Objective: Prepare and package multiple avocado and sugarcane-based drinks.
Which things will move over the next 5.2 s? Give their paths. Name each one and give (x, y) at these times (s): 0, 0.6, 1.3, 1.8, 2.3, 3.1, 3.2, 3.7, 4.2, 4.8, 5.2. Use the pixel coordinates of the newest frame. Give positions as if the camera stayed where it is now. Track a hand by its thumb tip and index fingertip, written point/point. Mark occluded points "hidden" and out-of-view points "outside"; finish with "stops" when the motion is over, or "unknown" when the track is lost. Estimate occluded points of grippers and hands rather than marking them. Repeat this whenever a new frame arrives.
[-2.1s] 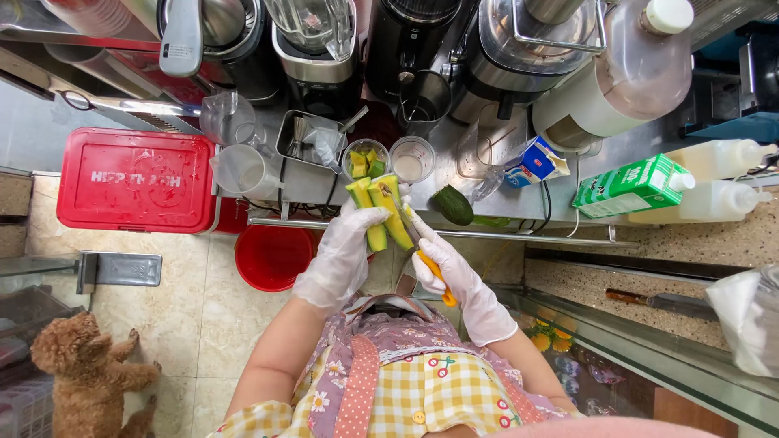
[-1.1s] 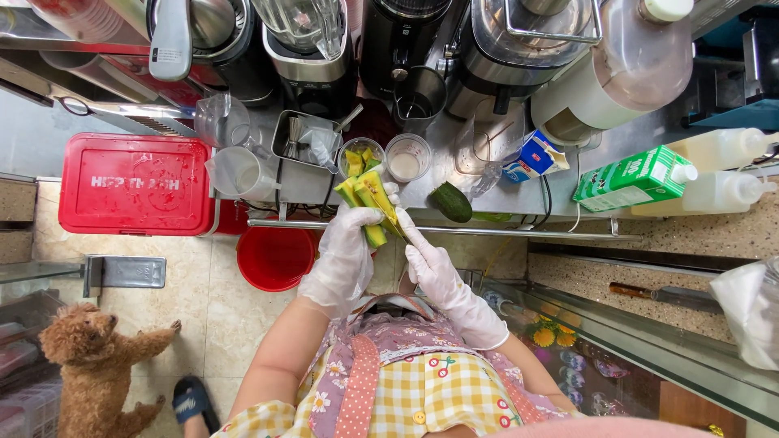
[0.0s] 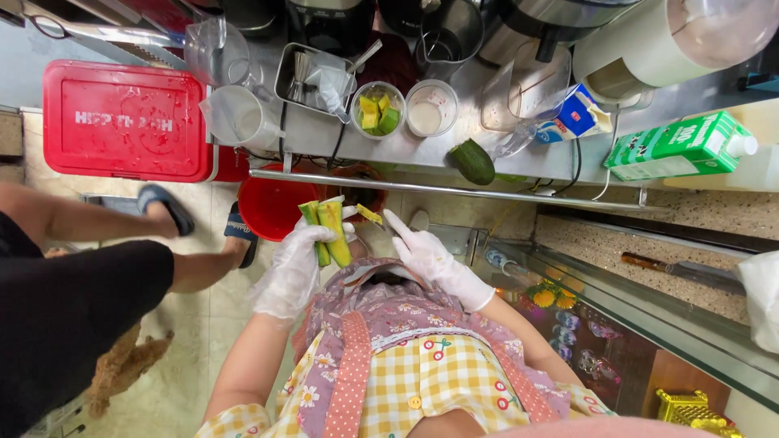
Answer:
orange-handled knife: (392, 232) (398, 237) (390, 226) (412, 178) (416, 176) (369, 197) (368, 196) (446, 100) (460, 98) (418, 136) (406, 106)
peeled avocado slices: (329, 229) (349, 223) (343, 199) (374, 214) (388, 210) (290, 212) (284, 211) (325, 179) (362, 144) (327, 134) (318, 143)
clear plastic cup: (430, 108) (430, 108) (430, 108) (430, 108) (430, 108) (430, 108) (430, 108) (430, 108) (435, 108) (454, 118) (454, 118)
left hand: (327, 235)/(338, 201) (352, 225)/(362, 206) (348, 205)/(356, 167) (380, 226)/(406, 181) (393, 219)/(410, 187) (298, 205)/(302, 187) (293, 206)/(295, 191) (330, 183)/(338, 167) (368, 149)/(375, 134) (334, 132)/(345, 116) (322, 148)/(331, 128)
right hand: (396, 241)/(390, 208) (404, 247)/(406, 217) (398, 242)/(388, 206) (397, 199)/(420, 135) (410, 189)/(424, 144) (373, 223)/(373, 189) (369, 218)/(370, 182) (433, 118)/(459, 94) (448, 120)/(471, 87) (412, 145)/(441, 111) (397, 127)/(432, 92)

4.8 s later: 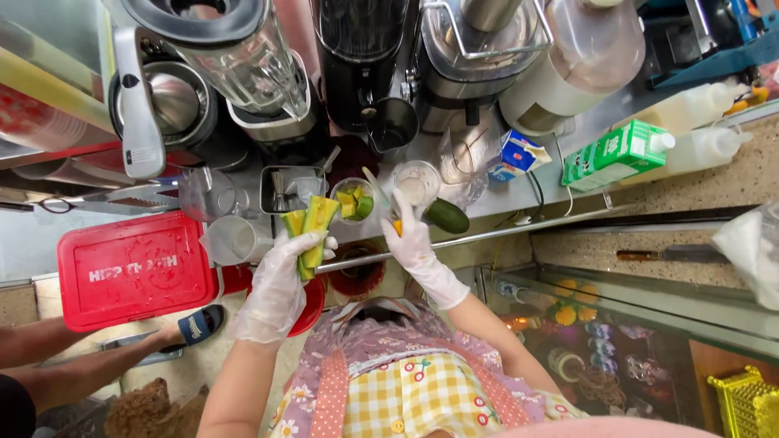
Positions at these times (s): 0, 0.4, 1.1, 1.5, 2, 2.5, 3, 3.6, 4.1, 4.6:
orange-handled knife: (388, 207) (373, 183) (427, 222) (439, 231) (433, 222) (446, 195) (461, 189) (432, 190) (444, 221) (397, 271)
peeled avocado slices: (310, 231) (305, 240) (385, 205) (405, 203) (408, 202) (403, 201) (406, 201) (417, 204) (419, 203) (324, 226)
left hand: (316, 229)/(322, 212) (309, 245)/(313, 224) (389, 217)/(398, 197) (411, 213)/(417, 192) (412, 211)/(416, 195) (415, 211)/(417, 193) (418, 208)/(419, 194) (433, 220)/(433, 198) (425, 219)/(431, 190) (329, 226)/(332, 205)
right hand: (386, 215)/(402, 183) (371, 201)/(393, 166) (429, 231)/(425, 193) (441, 227)/(438, 190) (434, 220)/(434, 186) (428, 211)/(449, 166) (445, 205)/(459, 174) (428, 204)/(436, 204) (435, 220)/(440, 221) (398, 282)/(400, 276)

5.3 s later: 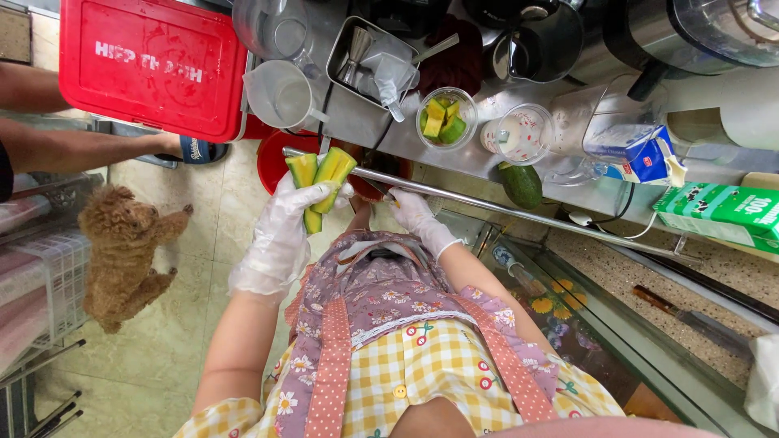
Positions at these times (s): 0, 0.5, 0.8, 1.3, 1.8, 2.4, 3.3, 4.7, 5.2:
orange-handled knife: (385, 195) (451, 204) (512, 194) (515, 187) (513, 180) (511, 183) (525, 186) (504, 187) (512, 194)
peeled avocado slices: (320, 183) (389, 153) (481, 139) (504, 129) (491, 116) (492, 116) (488, 119) (484, 140) (486, 135)
left hand: (325, 185)/(334, 161) (406, 173)/(417, 143) (507, 173)/(517, 143) (526, 160)/(542, 141) (510, 144)/(519, 126) (507, 136)/(518, 119) (523, 144)/(531, 133) (533, 74)/(527, 136) (527, 76)/(524, 132)
right hand: (389, 203)/(388, 195) (453, 218)/(456, 169) (505, 204)/(531, 155) (523, 178)/(542, 139) (519, 185)/(536, 141) (520, 175)/(532, 138) (529, 186)/(550, 140) (510, 190)/(525, 148) (518, 187)/(531, 148)

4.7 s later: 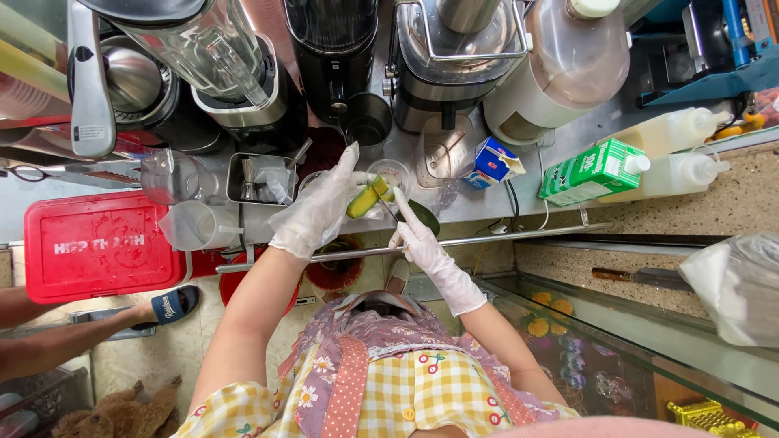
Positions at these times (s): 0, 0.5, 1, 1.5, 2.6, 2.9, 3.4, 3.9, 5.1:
orange-handled knife: (397, 225) (404, 228) (399, 222) (403, 217) (411, 220) (415, 230) (437, 243) (468, 257) (445, 277)
peeled avocado slices: (366, 197) (365, 194) (374, 189) (371, 185) (395, 183) stops
large avocado piece with pit: (425, 218) (425, 218) (425, 218) (425, 218) (425, 218) (425, 218) (425, 218) (442, 220) (425, 233)
left hand: (353, 144)/(384, 183) (350, 147)/(379, 181) (351, 139)/(385, 175) (354, 141)/(383, 168) (379, 175)/(375, 163) (383, 195)/(375, 172) (400, 219)/(399, 190) (428, 218)/(431, 214) (414, 260)/(420, 230)
right hand: (401, 226)/(398, 191) (404, 221)/(403, 189) (401, 222)/(400, 186) (406, 214)/(407, 181) (412, 219)/(415, 186) (413, 218)/(413, 188) (436, 217)/(435, 192) (474, 247)/(468, 230) (435, 258)/(433, 232)

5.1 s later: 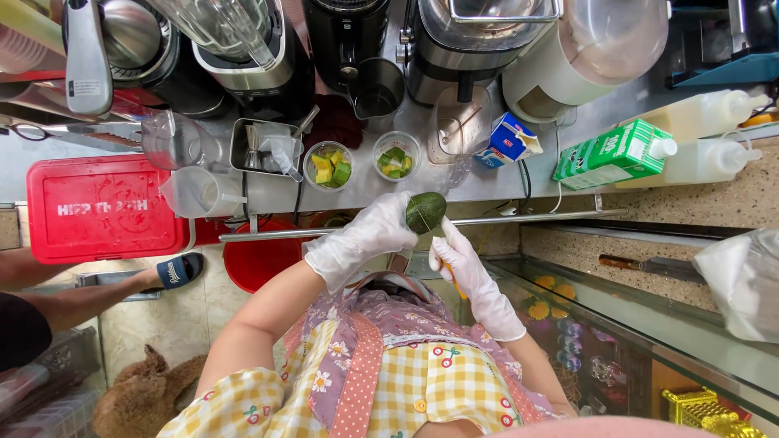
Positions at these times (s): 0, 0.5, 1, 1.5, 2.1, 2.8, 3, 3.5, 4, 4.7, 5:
orange-handled knife: (443, 258) (428, 246) (423, 238) (428, 224) (439, 230) (472, 214) (468, 212) (449, 203) (413, 199) (397, 187) (399, 175)
large avocado piece with pit: (425, 212) (419, 210) (421, 206) (434, 194) (444, 193) (457, 150) (457, 113) (421, 165) (406, 178) (392, 180) (392, 183)
left hand: (412, 239)/(420, 209) (411, 239)/(429, 214) (411, 236)/(422, 212) (425, 220)/(429, 182) (430, 217)/(440, 185) (454, 187)/(470, 119) (443, 130)/(461, 85) (395, 132)/(412, 143) (382, 152)/(398, 152) (362, 156)/(385, 157) (370, 167)/(385, 156)
right hand: (435, 238)/(433, 212) (428, 236)/(433, 204) (425, 233)/(433, 201) (428, 220)/(438, 184) (433, 205)/(456, 167) (478, 198)/(469, 218) (476, 199)/(469, 205) (452, 213)/(460, 172) (416, 213)/(424, 175) (398, 202)/(402, 169) (403, 193)/(401, 180)

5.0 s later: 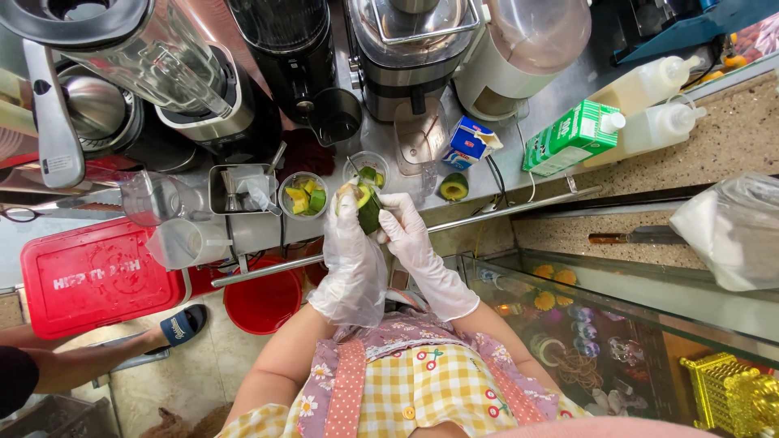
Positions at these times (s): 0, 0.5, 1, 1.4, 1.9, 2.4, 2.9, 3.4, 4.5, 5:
orange-handled knife: (375, 198) (409, 218) (436, 211) (425, 222) (433, 214) (413, 209) (372, 240) (357, 305) (339, 267) (363, 247)
large avocado piece with pit: (363, 208) (360, 203) (378, 196) (383, 194) (378, 197) (341, 221) (262, 289) (217, 328) (293, 233) (328, 211)
avocado peel strip: hidden (388, 190) (410, 183) (408, 184) (411, 182) (387, 187) (328, 237) (345, 293) hidden hidden
left hand: (343, 196)/(356, 183) (332, 183)/(366, 171) (360, 190)/(386, 166) (376, 186)/(378, 165) (372, 192)/(371, 166) (329, 222)/(335, 187) (238, 296)/(268, 230) (183, 314)/(227, 294) (244, 211)/(291, 197) (283, 185)/(332, 180)
right hand: (381, 215)/(377, 203) (409, 201)/(397, 192) (443, 190)/(437, 201) (428, 204)/(413, 190) (436, 198)/(428, 200) (421, 196)/(411, 207) (384, 233)/(361, 229) (363, 300)/(353, 306) (335, 265)/(331, 219) (358, 244)/(358, 200)

